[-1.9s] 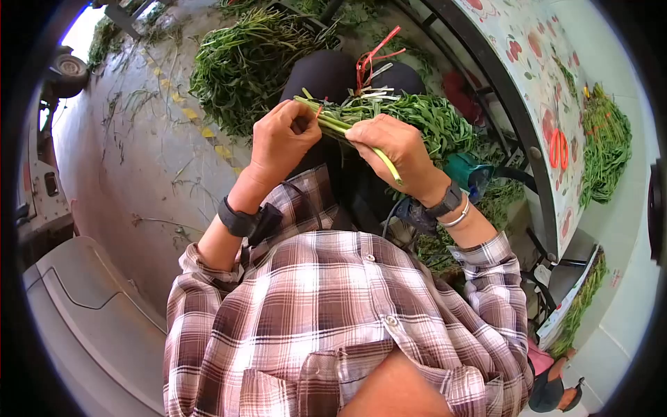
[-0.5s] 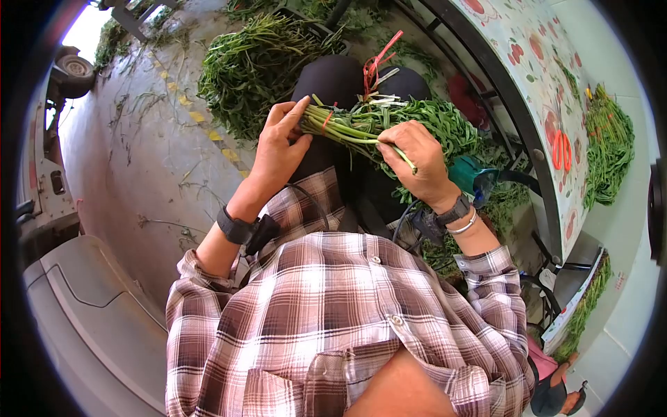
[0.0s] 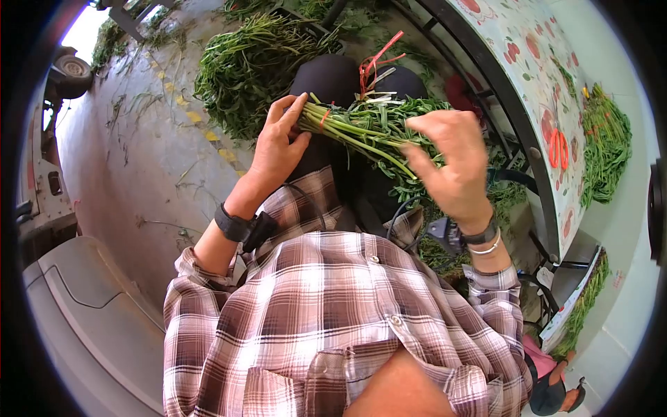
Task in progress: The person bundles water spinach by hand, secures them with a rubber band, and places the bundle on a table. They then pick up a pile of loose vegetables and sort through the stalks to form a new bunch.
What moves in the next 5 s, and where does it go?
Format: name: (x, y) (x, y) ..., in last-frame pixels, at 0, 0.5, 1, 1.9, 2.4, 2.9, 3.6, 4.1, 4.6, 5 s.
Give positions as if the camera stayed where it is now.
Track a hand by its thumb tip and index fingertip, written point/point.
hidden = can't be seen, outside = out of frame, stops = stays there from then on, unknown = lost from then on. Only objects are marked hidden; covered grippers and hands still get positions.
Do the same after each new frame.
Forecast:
banded water spinach bundle: (384, 133) (391, 125) (389, 124) (419, 128) (489, 179) (482, 159) (480, 177) (478, 184) (477, 154) (464, 152)
left hand: (304, 134)/(307, 95) (303, 134)/(305, 93) (304, 137)/(301, 87) (360, 104)/(329, 17) (552, 142)/(541, 100) (523, 96)/(512, 80) (525, 138)/(513, 105) (504, 111)/(507, 101) (478, 86)/(488, 75) (474, 79)/(477, 72)
right hand: (410, 146)/(419, 125) (358, 137)/(358, 135) (356, 141)/(350, 126) (423, 138)/(423, 100) (492, 172)/(479, 136) (452, 192)/(486, 132) (460, 217)/(472, 156) (457, 228)/(473, 156) (463, 195)/(515, 149) (444, 197)/(496, 145)

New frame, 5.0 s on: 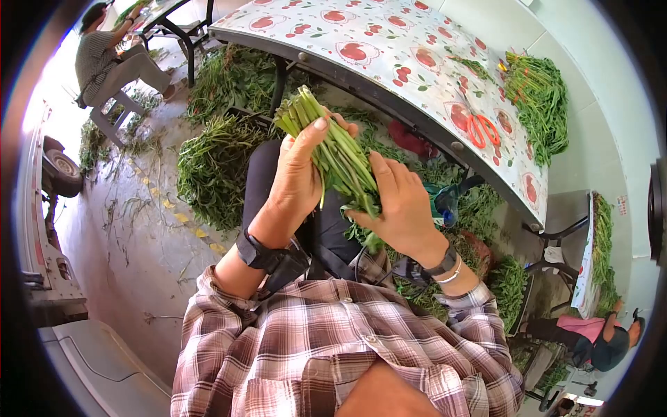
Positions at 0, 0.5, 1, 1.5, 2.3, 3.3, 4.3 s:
banded water spinach bundle: (349, 169) (346, 184) (352, 178) (374, 167) (438, 180) (551, 134) (538, 124)
left hand: (318, 119)/(332, 111) (338, 145)/(346, 120) (355, 138)/(357, 114) (354, 112)/(371, 111) (391, 98)/(396, 90) (406, 76)/(413, 64) (398, 77)/(408, 67)
right hand: (364, 212)/(377, 152) (358, 193)/(351, 162) (351, 202)/(349, 178) (364, 200)/(368, 157) (438, 210)/(436, 164) (542, 131)/(539, 109) (535, 135)/(536, 116)

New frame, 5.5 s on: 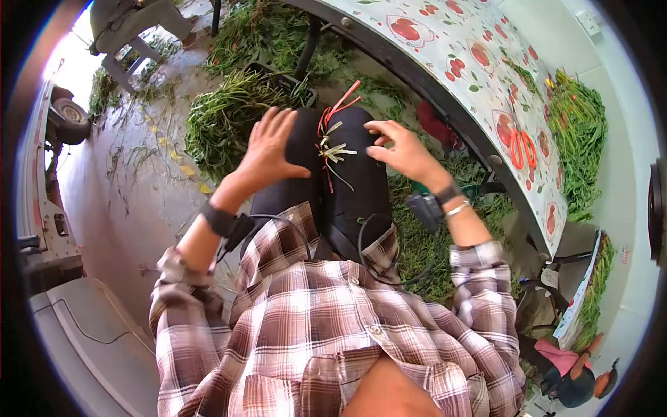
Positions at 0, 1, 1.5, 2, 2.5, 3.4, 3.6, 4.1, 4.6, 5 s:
bunch of red and yellow ties: (329, 144) (319, 123) (303, 126) (304, 127) (352, 54) (415, 32) (415, 40) (412, 4) stops
orange-handled scissors: (520, 142) (520, 142) (520, 142) (520, 142) (518, 140) (448, 64) (438, 64) (425, 26) (440, 23) (440, 23)
left hand: (303, 170)/(294, 110) (310, 125)/(310, 123) (304, 124)/(303, 126) (304, 126)/(304, 124) (348, 37)/(355, 38) (418, 24)/(419, 24) (411, 28)/(409, 33) (374, 32)/(372, 17) (226, 122)/(223, 113) (188, 154)/(186, 146)
right hand: (371, 154)/(370, 129) (372, 146)/(377, 129) (370, 145)/(374, 129) (387, 139)/(390, 130) (520, 152)/(526, 152) (457, 72)/(459, 72) (446, 68)/(456, 70) (430, 23)/(436, 25) (446, 47)/(447, 46) (447, 75)/(452, 79)

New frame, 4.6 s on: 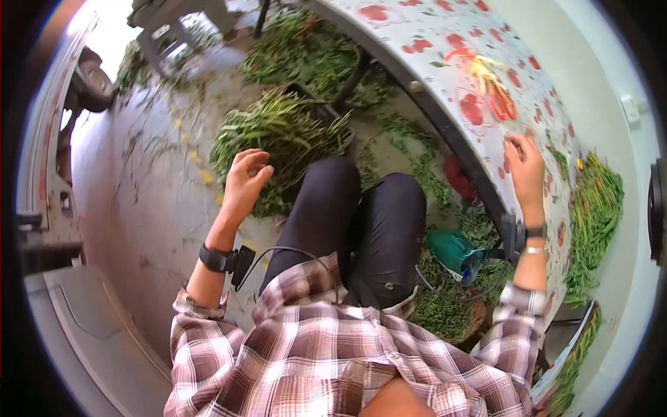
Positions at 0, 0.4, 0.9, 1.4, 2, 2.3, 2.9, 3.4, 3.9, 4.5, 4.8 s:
left hand: (269, 168)/(267, 155) (220, 186)/(218, 175) (135, 235)/(131, 224) (135, 251)/(131, 238) (313, 277)/(326, 267) (313, 211)/(321, 198) (294, 207)/(296, 181) (281, 222)/(282, 198) (244, 191)/(242, 173) (261, 118)/(262, 106) (267, 111)/(271, 101)
right hand: (508, 145)/(507, 141) (499, 171)/(502, 175) (497, 170)/(502, 168) (339, 195)/(336, 180) (387, 300)/(380, 289) (421, 247)/(422, 234) (378, 330)/(371, 315) (418, 263)/(417, 245) (382, 227)/(381, 210) (384, 214)/(384, 208) (384, 210)/(382, 204)

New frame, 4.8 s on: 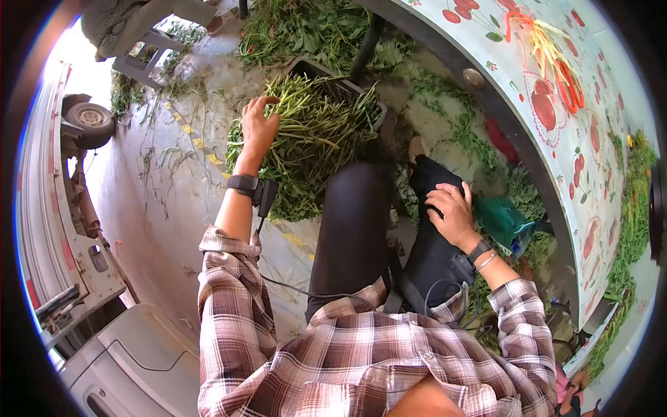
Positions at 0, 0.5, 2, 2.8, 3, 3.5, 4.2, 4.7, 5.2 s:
a few water spinach stalks: hidden hidden (224, 154) (282, 197) (288, 198) (289, 189) (319, 197) (322, 206) (322, 207)
left hand: (274, 115)/(274, 101) (287, 137)/(291, 116) (222, 152)/(235, 150) (282, 193)/(290, 199) (280, 190)/(290, 184) (287, 183)/(281, 165) (274, 144)/(273, 133) (279, 138)/(275, 126) (272, 129)/(262, 112)
right hand: (433, 212)/(431, 205) (434, 208)/(432, 203) (301, 172)/(291, 168) (289, 181)/(275, 182) (295, 177)/(284, 182) (300, 168)/(288, 170) (317, 160)/(307, 160) (314, 155)/(313, 165) unknown

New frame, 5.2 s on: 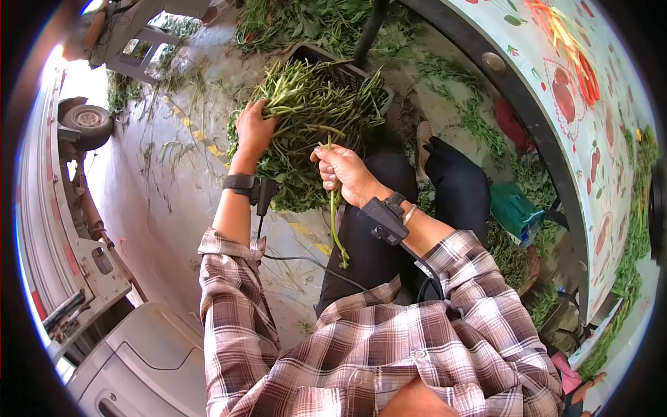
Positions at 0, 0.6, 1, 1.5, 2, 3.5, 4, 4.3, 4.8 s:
a few water spinach stalks: (333, 198) (333, 200) (332, 200) (333, 200) (332, 200) (331, 203) (334, 205) (333, 206) (341, 211)
loose handful of water spinach: (273, 113) (244, 118) (270, 117) (270, 117) (259, 128) (180, 146) (156, 171) (163, 186) (227, 192)
left hand: (276, 116)/(265, 100) (248, 112)/(243, 106) (283, 125)/(271, 113) (271, 130)/(266, 112) (258, 137)/(257, 125) (171, 142)/(169, 132) (112, 174)/(116, 164) (116, 189)/(118, 178) (189, 184)/(187, 168)

